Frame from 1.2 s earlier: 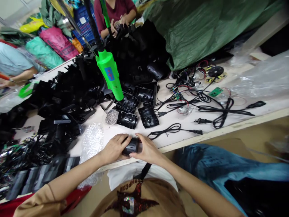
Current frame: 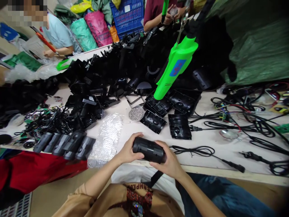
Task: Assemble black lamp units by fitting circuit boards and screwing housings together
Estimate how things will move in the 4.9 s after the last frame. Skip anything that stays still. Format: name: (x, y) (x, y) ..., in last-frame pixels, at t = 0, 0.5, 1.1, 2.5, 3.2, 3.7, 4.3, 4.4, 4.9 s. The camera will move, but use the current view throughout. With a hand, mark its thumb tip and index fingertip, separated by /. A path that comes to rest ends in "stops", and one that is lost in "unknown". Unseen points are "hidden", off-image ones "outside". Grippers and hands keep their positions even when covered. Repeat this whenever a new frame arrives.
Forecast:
black lamp housing with cord: (149, 150) (145, 145) (144, 145) (144, 146) (146, 143) (146, 141) stops
left hand: (144, 155)/(142, 134) (137, 128)/(140, 131) (132, 113)/(133, 114) (127, 149)/(128, 149) (133, 142)/(134, 143) (132, 144)/(135, 138) (129, 130)/(130, 124) (130, 124)/(132, 120) (132, 113)/(133, 112)
right hand: (152, 161)/(155, 142) (152, 140)/(151, 143) (137, 113)/(136, 115) (144, 143)/(139, 133) (146, 145)/(146, 134) (147, 143)/(148, 133) (145, 132)/(144, 125) (142, 125)/(140, 122) (136, 112)/(135, 114)

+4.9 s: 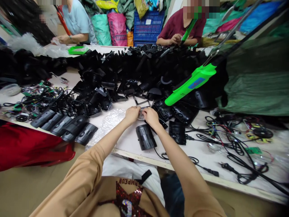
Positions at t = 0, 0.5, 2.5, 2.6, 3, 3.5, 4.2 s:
black lamp housing with cord: (146, 137) (146, 138) (148, 138) (147, 139) (150, 146) (154, 148) (157, 151)
green electric screwdriver: (192, 84) (192, 84) (190, 80) (190, 82) (215, 100) (190, 128) (169, 119)
left hand: (139, 112)/(140, 111) (137, 130)/(140, 127) (145, 148)/(148, 134) (143, 148)/(148, 129) (143, 151)/(147, 134) (145, 155)/(148, 133) (147, 156)/(149, 136)
right hand: (144, 112)/(142, 113) (158, 139)/(155, 139) (166, 95)/(176, 87) (168, 96)/(176, 87) (190, 102)/(191, 98) (176, 133)/(170, 125) (162, 126)/(158, 120)

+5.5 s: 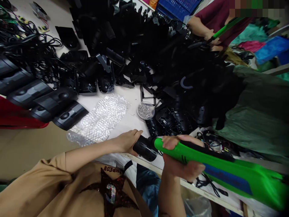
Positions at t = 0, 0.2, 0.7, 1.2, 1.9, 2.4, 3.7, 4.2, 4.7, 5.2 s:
green electric screwdriver: (219, 168) (202, 155) (197, 139) (219, 201) (176, 196) hidden outside (238, 150) (235, 112) (235, 112)
left hand: (137, 156)/(144, 133) (136, 156)/(144, 132) (140, 156)/(146, 137) (139, 155)/(148, 138) (139, 153)/(147, 141) (141, 154)/(148, 139) (140, 156)/(147, 139) (138, 158)/(142, 132) (142, 165)/(149, 140) (134, 87)/(133, 76)
right hand: (201, 166)/(183, 139) (178, 154)/(167, 137) (182, 139)/(167, 128) outside/(188, 164) (175, 210)/(154, 168) outside/(210, 186) (247, 216)/(209, 171) (208, 144)/(219, 139) (145, 160)/(155, 144) (151, 156)/(162, 148)

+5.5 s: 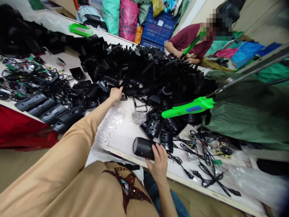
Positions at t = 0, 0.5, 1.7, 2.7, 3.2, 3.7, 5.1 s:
black lamp housing with cord: (145, 148) (151, 147) (142, 144) (143, 140) (142, 140) stops
black U-shaped bracket: hidden hidden (125, 147) (135, 144) stops
left hand: (123, 94)/(123, 87) (121, 89)/(123, 87) (128, 140)/(129, 132) (139, 141)/(135, 140) (141, 140)/(137, 141) (143, 141)/(137, 141) (141, 141)/(133, 144)
right hand: (148, 156)/(152, 146) (158, 147)/(152, 140) (146, 145)/(146, 141) (142, 149)/(150, 139) (140, 149)/(148, 139) (139, 150)/(147, 139) (140, 147)/(145, 138)

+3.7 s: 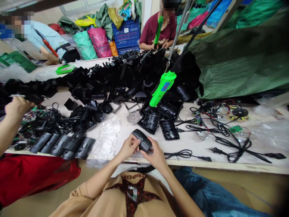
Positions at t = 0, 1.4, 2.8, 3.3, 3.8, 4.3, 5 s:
green electric screwdriver: (163, 89) (163, 89) (163, 89) (158, 89) (168, 92) (197, 120) (194, 125)
left hand: (141, 140)/(137, 142) (139, 140)/(135, 146) (130, 130)/(130, 131) (131, 116)/(132, 117) (131, 115)/(134, 114) (133, 119)/(134, 121) (135, 122)/(136, 125)
right hand: (143, 150)/(148, 137) (143, 147)/(147, 136) (146, 147)/(152, 132) (149, 99)/(153, 88) (153, 94)/(163, 83) (183, 117)/(172, 106) (177, 122)/(167, 113)

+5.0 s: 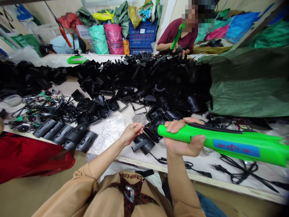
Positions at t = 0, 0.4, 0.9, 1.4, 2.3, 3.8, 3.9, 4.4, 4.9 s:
black lamp housing with cord: (144, 143) (144, 143) (144, 149) (145, 152) (143, 150) (142, 139) (142, 138) (143, 139) (145, 139)
green electric screwdriver: (221, 141) (227, 135) (213, 137) (205, 125) (187, 96) (187, 96) (187, 96) (174, 92) (189, 110)
black U-shaped bracket: (139, 145) (141, 144) (140, 146) (141, 148) (140, 147) (138, 140) (138, 140) (140, 141) (143, 141)
left hand: (144, 124)/(144, 128) (146, 147)/(146, 132) (143, 148)/(145, 141) (143, 149)/(147, 143) (142, 149)/(144, 140) (141, 141)/(141, 136) stops
right hand: (199, 134)/(187, 122) (198, 126)/(192, 119) (186, 132)/(183, 124) (177, 124)/(182, 119) (147, 163)/(152, 146) (142, 150)/(152, 139) (144, 151)/(154, 138) (157, 102)/(161, 90) (177, 108)/(167, 106)

